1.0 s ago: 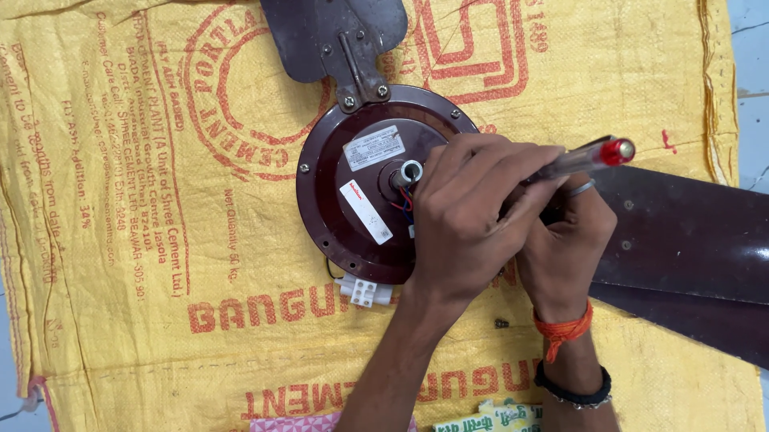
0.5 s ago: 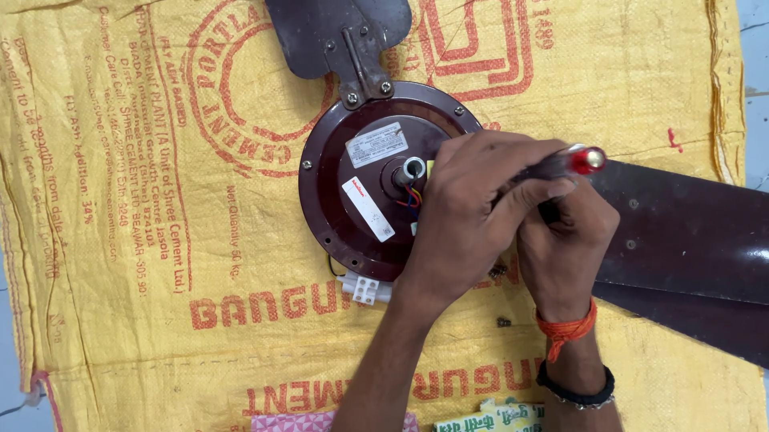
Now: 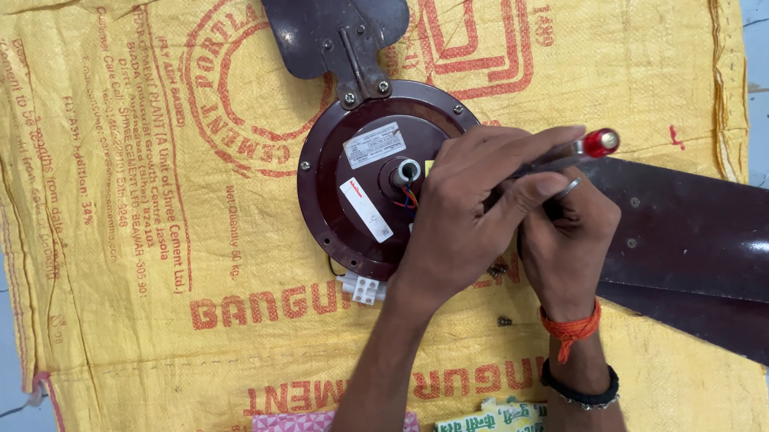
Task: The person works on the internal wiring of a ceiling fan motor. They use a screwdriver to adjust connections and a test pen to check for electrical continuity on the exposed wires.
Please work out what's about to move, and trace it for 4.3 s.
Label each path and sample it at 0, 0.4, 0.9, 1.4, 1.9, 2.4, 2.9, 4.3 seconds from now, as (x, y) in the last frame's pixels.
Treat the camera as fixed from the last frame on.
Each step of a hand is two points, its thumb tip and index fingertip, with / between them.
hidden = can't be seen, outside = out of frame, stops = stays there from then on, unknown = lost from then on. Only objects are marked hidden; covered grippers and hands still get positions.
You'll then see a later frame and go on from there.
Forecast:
clear test pen screwdriver with red cap: (562, 154) (565, 149) (566, 149) (563, 151) (576, 161) (557, 170) (571, 178) (539, 173)
left hand: (558, 186)/(563, 144) (544, 170)/(561, 140) (544, 170)/(564, 140) (542, 170)/(544, 145) (564, 186)/(564, 149) (569, 189)/(552, 167) (562, 195)/(566, 169) (560, 190)/(529, 172)
right hand: (527, 182)/(531, 185) (524, 180)/(531, 195) (524, 178)/(534, 196) (526, 180)/(528, 188) (526, 182)/(531, 195) (524, 186)/(526, 182) (530, 187)/(545, 208) (514, 181)/(522, 184)

